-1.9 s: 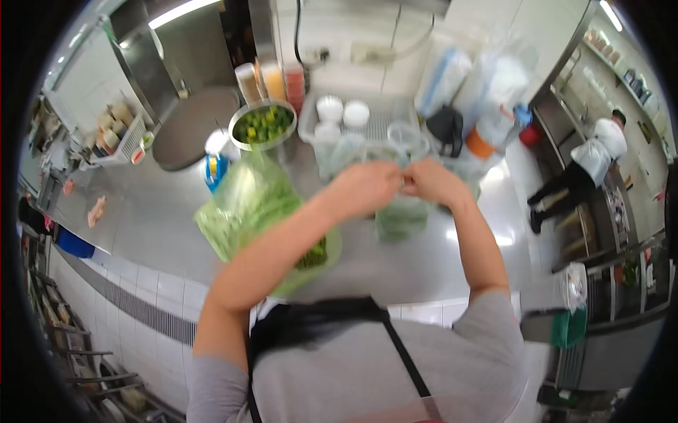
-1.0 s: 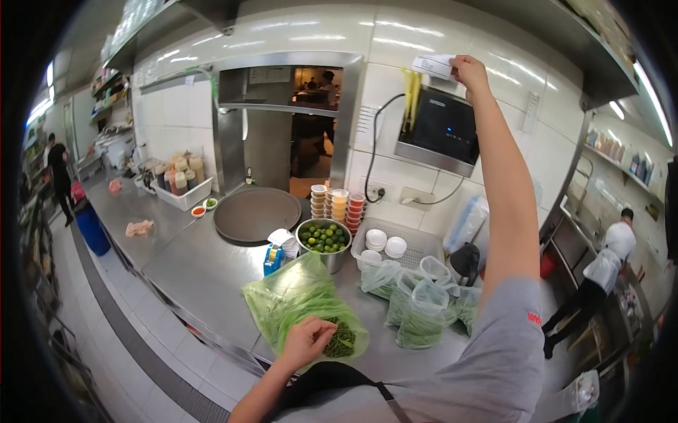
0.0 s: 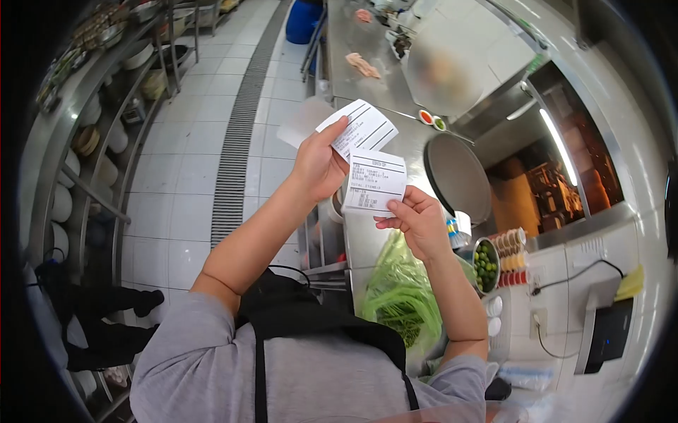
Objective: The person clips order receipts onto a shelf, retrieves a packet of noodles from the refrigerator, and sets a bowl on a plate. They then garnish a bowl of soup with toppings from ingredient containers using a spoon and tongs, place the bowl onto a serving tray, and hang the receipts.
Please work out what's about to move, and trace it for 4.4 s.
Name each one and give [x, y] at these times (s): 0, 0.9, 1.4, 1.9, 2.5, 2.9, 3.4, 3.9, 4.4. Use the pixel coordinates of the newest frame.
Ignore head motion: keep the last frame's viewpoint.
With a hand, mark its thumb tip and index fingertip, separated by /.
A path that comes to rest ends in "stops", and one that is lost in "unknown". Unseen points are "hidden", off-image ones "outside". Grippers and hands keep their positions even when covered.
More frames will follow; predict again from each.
white order receipt: [375, 184] [416, 28] [498, 14] [507, 23] hidden hidden hidden hidden hidden
white order receipt: [359, 128] [302, 58] [342, 19] [357, 16] outside outside outside outside outside
left hand: [341, 117]/[361, 115] [306, 26]/[311, 30] outside outside outside outside outside outside outside
right hand: [393, 199]/[384, 187] [427, 29]/[428, 31] [498, 16]/[500, 18] [505, 27]/[503, 30] outside outside outside outside outside

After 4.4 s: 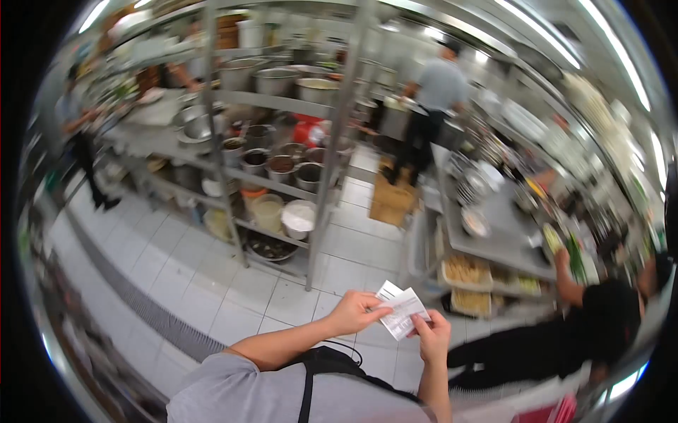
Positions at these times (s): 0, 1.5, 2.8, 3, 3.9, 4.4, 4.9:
white order receipt: [405, 314] [490, 205] hidden hidden hidden hidden hidden
white order receipt: [388, 293] [457, 175] [574, 389] [583, 370] [617, 322] [629, 311] [638, 327]
left hand: [389, 310]/[388, 307] [455, 181]/[451, 161] [578, 388]/[579, 389] [588, 368]/[588, 370] [616, 322]/[617, 320] [628, 312]/[629, 310] [634, 330]/[637, 327]
right hand: [414, 314]/[414, 312] [493, 178]/[491, 179] [546, 417]/[546, 416] [568, 403]/[567, 403] unknown

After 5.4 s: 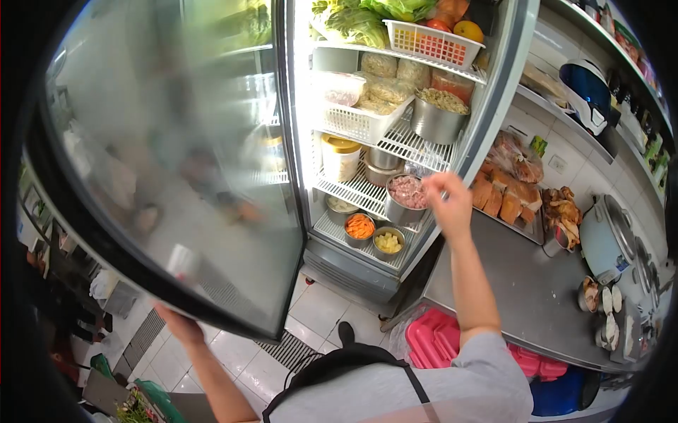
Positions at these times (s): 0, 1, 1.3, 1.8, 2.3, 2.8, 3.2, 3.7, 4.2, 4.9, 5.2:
white order receipt: [182, 262] [142, 236] [149, 247] [271, 220] [386, 196] [428, 168] [550, 248] [631, 333] hidden hidden hidden
glass refrigerator door: [175, 169] [188, 154] [191, 155] [210, 171] [392, 144] [398, 173] hidden hidden hidden hidden hidden
clear packet of yellow noodles: [388, 92] [395, 82] [429, 170] [439, 346] [471, 378] [524, 402] [591, 388] hidden hidden hidden hidden
left hand: [155, 297]/[160, 276] [127, 261]/[135, 250] [128, 268]/[140, 254] [288, 341]/[274, 317] [421, 235]/[397, 205] [443, 188]/[430, 171] [494, 223]/[486, 209] [624, 347]/[632, 339] unknown
right hand: [429, 184]/[428, 180] [411, 72]/[406, 72] [460, 172]/[447, 160] [465, 342]/[455, 324] [477, 396]/[480, 383] [520, 413]/[522, 403] [583, 396]/[586, 385] unknown

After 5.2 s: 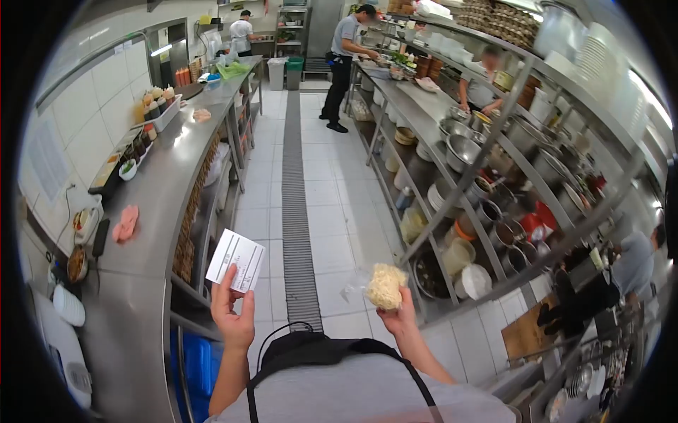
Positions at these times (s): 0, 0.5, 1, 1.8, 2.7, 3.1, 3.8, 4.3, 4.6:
white order receipt: [235, 261] [240, 119] [310, 66] [348, 39] [396, 17] [404, 19] [385, 17] hidden hidden
clear packet of yellow noodles: [386, 287] [320, 147] [362, 123] [372, 90] [394, 82] [392, 78] [363, 76] [327, 64] [308, 60]
left hand: [249, 293]/[235, 266] [242, 132]/[238, 121] [307, 78]/[307, 73] [345, 47]/[348, 47] [396, 17]/[397, 16] [404, 18]/[405, 18] [359, 59]/[362, 62] [319, 52]/[320, 53] [297, 46]/[297, 46]
right hand: [400, 285]/[389, 281] [329, 129]/[320, 131] [364, 105]/[360, 106] [370, 74]/[369, 76] [391, 68]/[393, 70] [390, 65]/[392, 67] [364, 65]/[364, 66] [330, 55]/[327, 57] [310, 50]/[308, 51]

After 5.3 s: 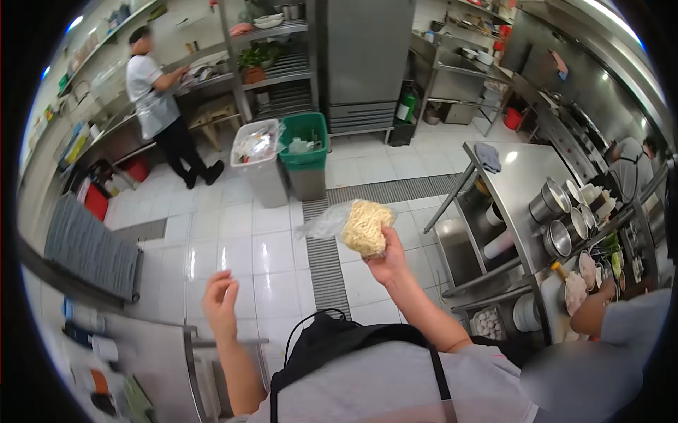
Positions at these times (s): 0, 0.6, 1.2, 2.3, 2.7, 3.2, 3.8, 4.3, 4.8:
clear packet of yellow noodles: [366, 227] [469, 201] [537, 181] [554, 169] [554, 169] [554, 169] hidden hidden hidden
left hand: [234, 282]/[234, 281] [352, 109]/[355, 109] [421, 112]/[421, 114] [499, 127]/[504, 129] [492, 140]/[503, 141] [438, 198]/[440, 194] [368, 377]/[365, 396] outside unknown
right hand: [385, 223]/[372, 218] [477, 186]/[475, 186] [541, 164]/[538, 169] [504, 162]/[507, 168] [485, 159]/[491, 166] [393, 232]/[387, 233] [280, 328]/[281, 315] [275, 384]/[272, 379] outside

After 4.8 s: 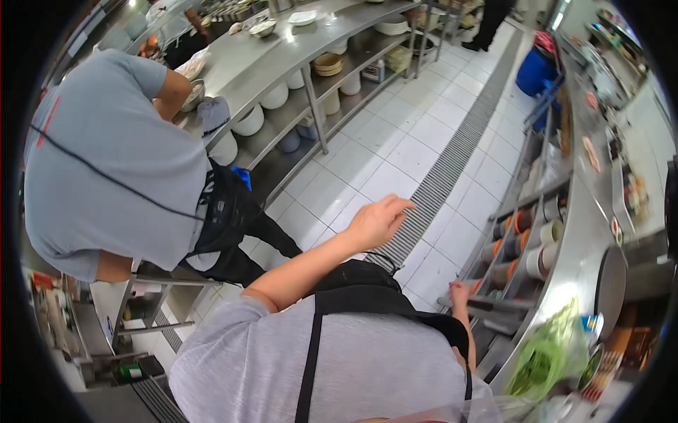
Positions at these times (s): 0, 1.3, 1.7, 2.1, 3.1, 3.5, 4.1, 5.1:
large white bowl: hidden hidden hidden hidden [371, 253] [376, 382] outside [118, 347]
left hand: [403, 214]/[409, 204] [309, 131]/[307, 134] [313, 123]/[309, 128] [320, 121]/[315, 128] [397, 265]/[387, 267] [416, 373]/[395, 377] outside [118, 363]/[120, 356]
right hand: [452, 282]/[450, 281] [263, 118]/[262, 115] [262, 125]/[262, 124] [264, 123]/[264, 122] [371, 211]/[375, 223] [323, 336]/[306, 342] [215, 401]/[217, 402] [143, 224]/[144, 220]

